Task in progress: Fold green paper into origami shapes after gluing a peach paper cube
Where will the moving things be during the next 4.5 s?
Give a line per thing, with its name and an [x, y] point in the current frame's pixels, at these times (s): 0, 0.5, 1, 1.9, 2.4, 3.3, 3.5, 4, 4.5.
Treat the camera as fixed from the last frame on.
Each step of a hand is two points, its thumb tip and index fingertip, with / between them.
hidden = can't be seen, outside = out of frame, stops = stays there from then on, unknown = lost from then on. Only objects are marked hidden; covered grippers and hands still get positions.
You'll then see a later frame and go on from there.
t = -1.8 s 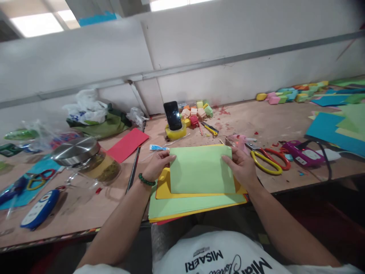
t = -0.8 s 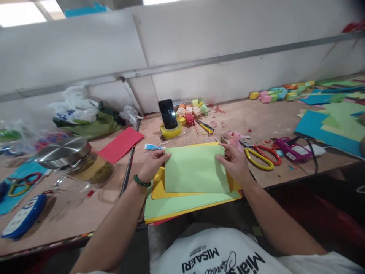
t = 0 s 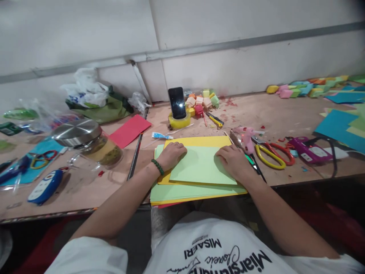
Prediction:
left hand: [182, 152]/[185, 156] [186, 168]/[188, 155] [186, 172]/[189, 154] [184, 164]/[187, 155] [183, 162]/[187, 156] [182, 160]/[187, 155] stops
right hand: [221, 155]/[217, 156] [209, 166]/[201, 167] [191, 184]/[183, 181] [182, 182]/[174, 181] [178, 185]/[175, 184] [187, 191]/[184, 191] [195, 192]/[192, 193] [208, 194]/[206, 195] [246, 198]/[240, 199]

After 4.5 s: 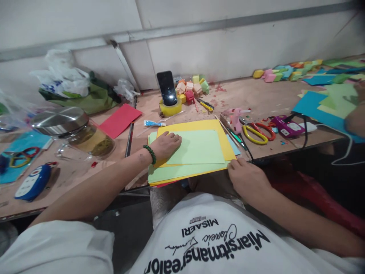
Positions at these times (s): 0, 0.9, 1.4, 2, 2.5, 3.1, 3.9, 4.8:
green craft knife: [236, 137] [236, 137] [236, 137] [236, 137] [236, 137] [236, 137] [236, 137] [255, 130]
left hand: [174, 144]/[180, 140] [203, 189]/[196, 153] [188, 183]/[180, 155] [203, 180]/[195, 164] [188, 175]/[179, 165] [178, 174]/[175, 165] [197, 157]/[194, 138] [197, 147]/[191, 130]
right hand: [234, 171]/[230, 173] [221, 171]/[211, 164] [232, 169]/[222, 164] [203, 169]/[195, 166] [225, 168]/[215, 169] [222, 163]/[211, 168] [234, 135]/[235, 131] [258, 138]/[257, 134]

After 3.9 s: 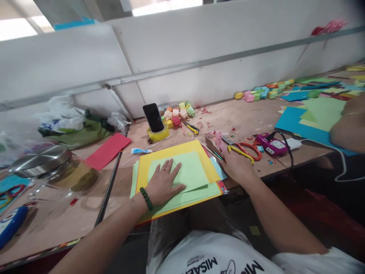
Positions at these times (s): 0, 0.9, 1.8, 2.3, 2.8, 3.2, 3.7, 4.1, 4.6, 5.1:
green craft knife: [216, 154] [233, 156] [220, 165] [224, 163] [225, 176] [231, 183] [229, 183] [224, 181] [225, 181] [223, 183]
left hand: [183, 185]/[180, 164] [183, 174]/[178, 155] [183, 173]/[179, 161] [184, 161]/[173, 161] [183, 160]/[180, 161] [191, 178]/[193, 163] unknown
right hand: [220, 158]/[221, 154] [236, 165]/[236, 159] [224, 169]/[221, 165] [228, 166]/[224, 161] [229, 177]/[223, 174] [233, 183]/[227, 181] [233, 183]/[227, 182] [231, 180]/[225, 180] [231, 181]/[225, 180] [230, 183]/[224, 183]

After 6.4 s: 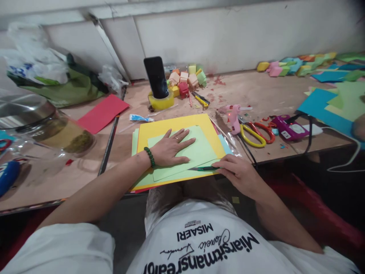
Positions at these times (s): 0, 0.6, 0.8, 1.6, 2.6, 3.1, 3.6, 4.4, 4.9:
light green paper sheet: hidden [184, 153] hidden hidden [173, 151] [174, 152] [169, 148] stops
green craft knife: [205, 168] [205, 169] [202, 171] [178, 181] [225, 146] stops
right hand: [220, 167]/[212, 167] [217, 169]/[210, 168] [213, 171]/[207, 169] [190, 180]/[184, 178] [199, 158]/[196, 149] [197, 161]/[193, 152] [204, 131]/[217, 97] [204, 156]/[189, 159] [197, 144]/[193, 146]

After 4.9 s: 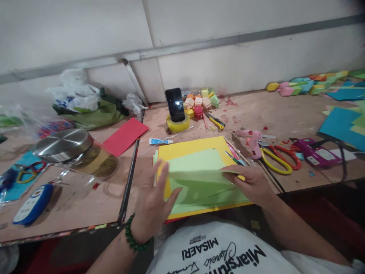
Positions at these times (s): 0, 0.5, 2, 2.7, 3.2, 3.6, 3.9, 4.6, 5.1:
light green paper sheet: [197, 177] [194, 178] [190, 174] [189, 174] [189, 174] [188, 160] [197, 173] stops
left hand: [174, 185]/[168, 165] [189, 192]/[198, 188] [176, 187]/[183, 177] [176, 187]/[184, 177] [178, 170]/[173, 149] [190, 153]/[176, 161] [198, 164]/[181, 167] [196, 160]/[185, 168] [196, 161]/[188, 168]
right hand: [224, 174]/[219, 175] [216, 170]/[218, 151] [195, 168]/[202, 165] [193, 172]/[197, 163] [196, 168]/[202, 166] [208, 141]/[217, 112] [212, 151]/[215, 134] [217, 150]/[221, 133] [217, 151]/[223, 133]

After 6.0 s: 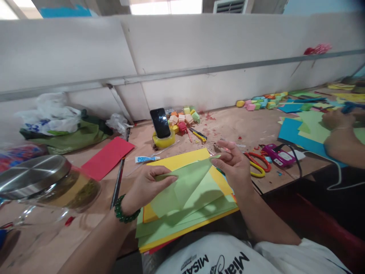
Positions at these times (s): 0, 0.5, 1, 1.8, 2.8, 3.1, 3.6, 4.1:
light green paper sheet: [181, 186] [181, 188] [180, 189] [182, 189] [180, 190] [181, 192] [183, 194] [182, 197]
left hand: [176, 176]/[169, 185] [176, 178]/[166, 188] [179, 178]/[169, 187] [179, 178]/[169, 187] [178, 180]/[166, 189] [178, 181]/[164, 190] [179, 181]/[168, 190] [177, 181]/[169, 189]
right hand: [211, 159]/[217, 143] [216, 158]/[222, 144] [215, 158]/[222, 145] [218, 159]/[226, 145] [221, 164]/[231, 147] [222, 162]/[229, 147] [205, 168]/[210, 150] [209, 164]/[208, 150]

